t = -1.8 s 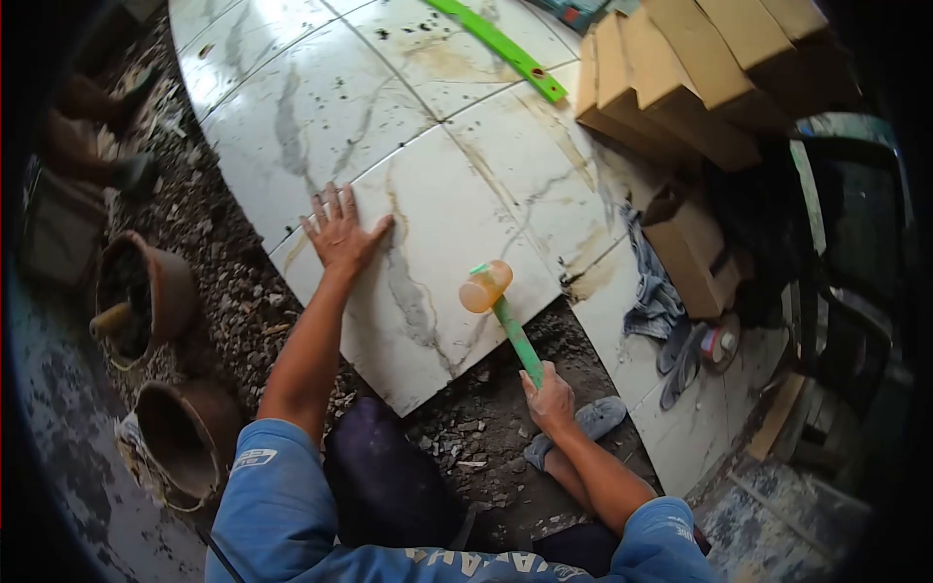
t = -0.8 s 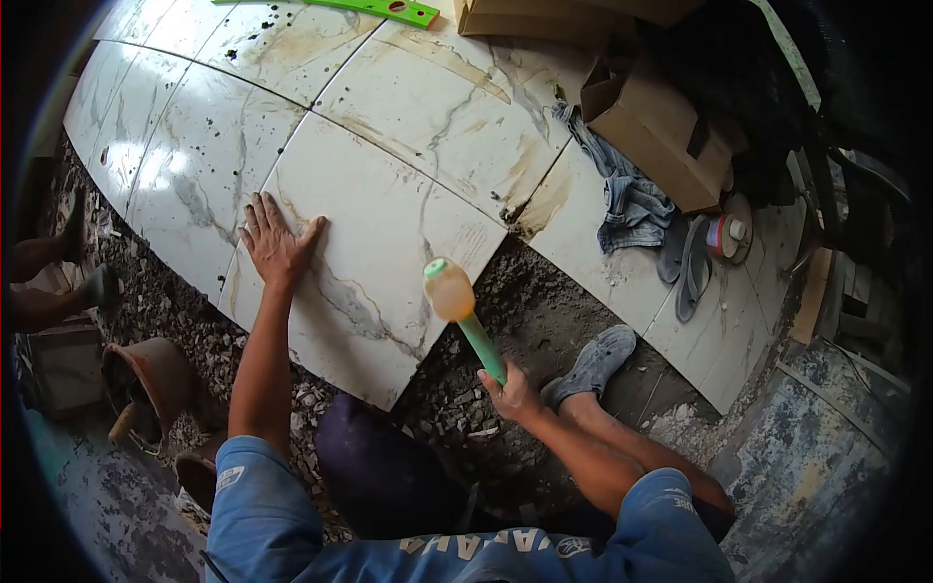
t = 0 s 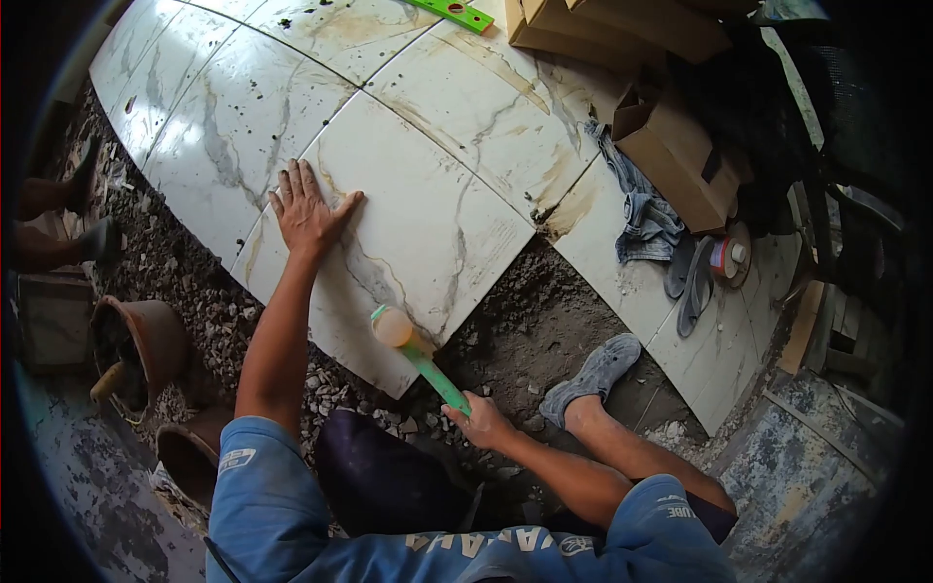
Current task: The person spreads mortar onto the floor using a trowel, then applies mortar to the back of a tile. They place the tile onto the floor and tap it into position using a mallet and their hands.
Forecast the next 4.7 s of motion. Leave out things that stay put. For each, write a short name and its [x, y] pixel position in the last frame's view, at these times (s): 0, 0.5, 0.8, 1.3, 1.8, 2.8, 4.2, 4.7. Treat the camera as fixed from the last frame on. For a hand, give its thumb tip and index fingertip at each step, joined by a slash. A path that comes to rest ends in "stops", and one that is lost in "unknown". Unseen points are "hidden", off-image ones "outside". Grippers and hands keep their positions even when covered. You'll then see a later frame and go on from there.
orange rubber mallet with green handle: [413, 351] [403, 371] [358, 343] [346, 293] [413, 212] [525, 295] [582, 198] [604, 300]
right hand: [446, 409]/[460, 408] [427, 430]/[441, 427] [391, 409]/[414, 405] [379, 361]/[400, 348] [457, 282]/[486, 274] [526, 345]/[532, 345] [595, 270]/[592, 266] [627, 371]/[626, 367]

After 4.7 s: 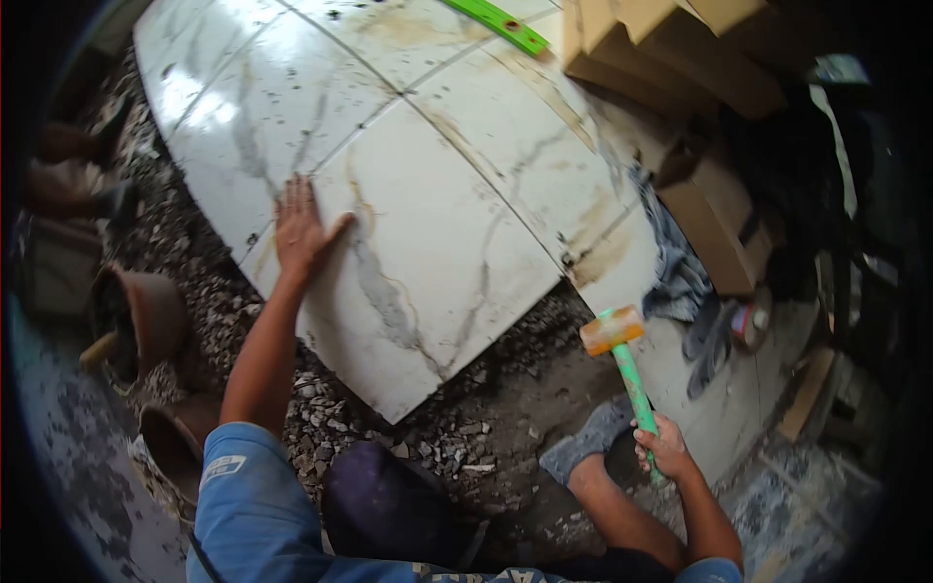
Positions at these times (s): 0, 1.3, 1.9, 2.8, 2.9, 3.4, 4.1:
orange rubber mallet with green handle: [622, 357] [459, 266] [481, 381] [460, 399] [463, 414] [400, 393] [376, 318]
right hand: [634, 433]/[633, 428] [471, 337]/[496, 316] [505, 426]/[524, 413] [482, 451]/[491, 434] [476, 465]/[484, 451] [412, 455]/[422, 457] [391, 392]/[407, 389]

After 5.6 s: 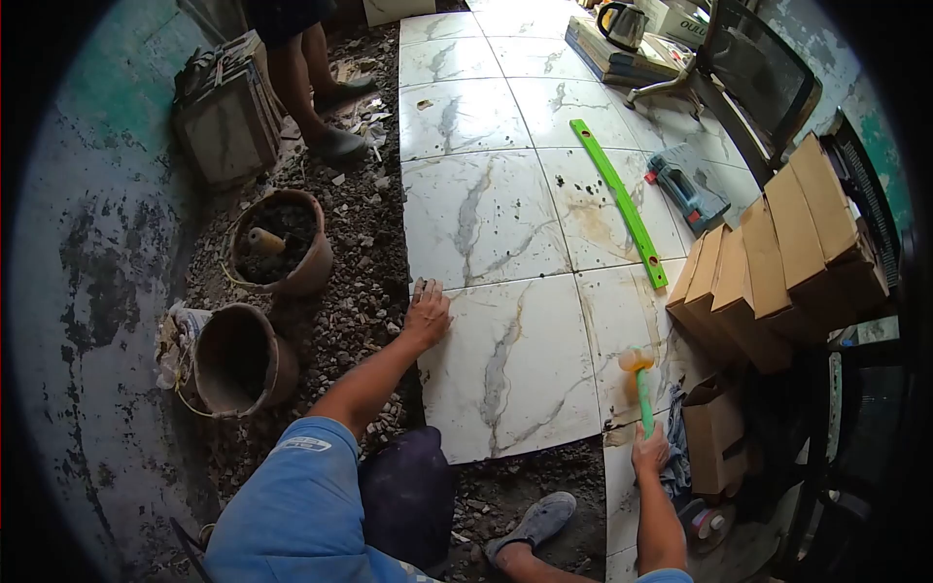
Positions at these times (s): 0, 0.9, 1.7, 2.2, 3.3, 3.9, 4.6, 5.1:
left hand: [450, 317]/[442, 298] [408, 240]/[402, 222] [460, 179]/[443, 158] [461, 173]/[444, 154] unknown
right hand: [639, 426]/[652, 429] [555, 283]/[561, 274] [491, 204]/[518, 188] unknown

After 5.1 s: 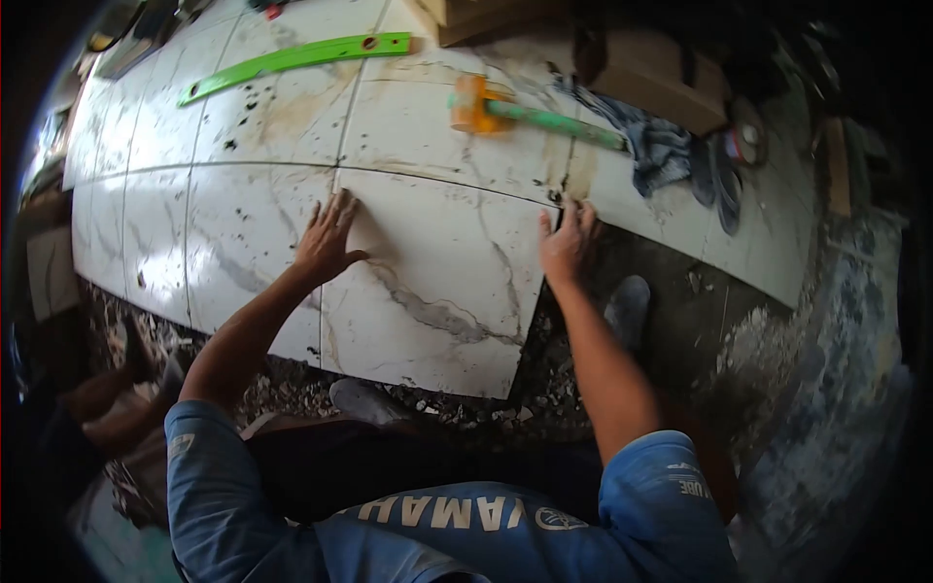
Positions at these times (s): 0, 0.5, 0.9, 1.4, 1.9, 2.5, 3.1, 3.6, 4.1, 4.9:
orange rubber mallet with green handle: [507, 112] [500, 109] [495, 108] [447, 127] [361, 376] [481, 322] [492, 329] [548, 299] [532, 328] [512, 223]
left hand: [364, 258]/[351, 200] [376, 327]/[324, 299] [419, 340]/[349, 331] [439, 341]/[372, 351] [465, 352]/[403, 373] [388, 362]/[318, 359] [387, 366]/[317, 357] [387, 365]/[317, 355] [387, 366]/[318, 356] [406, 334]/[332, 306]
right hand: [541, 214]/[567, 195] [551, 133]/[543, 104] [549, 130]/[545, 106] [511, 178]/[499, 159] [405, 365]/[397, 344] [543, 327]/[529, 306] [555, 330]/[539, 303] [596, 299]/[581, 272] [588, 327]/[573, 306] [565, 268]/[557, 246]

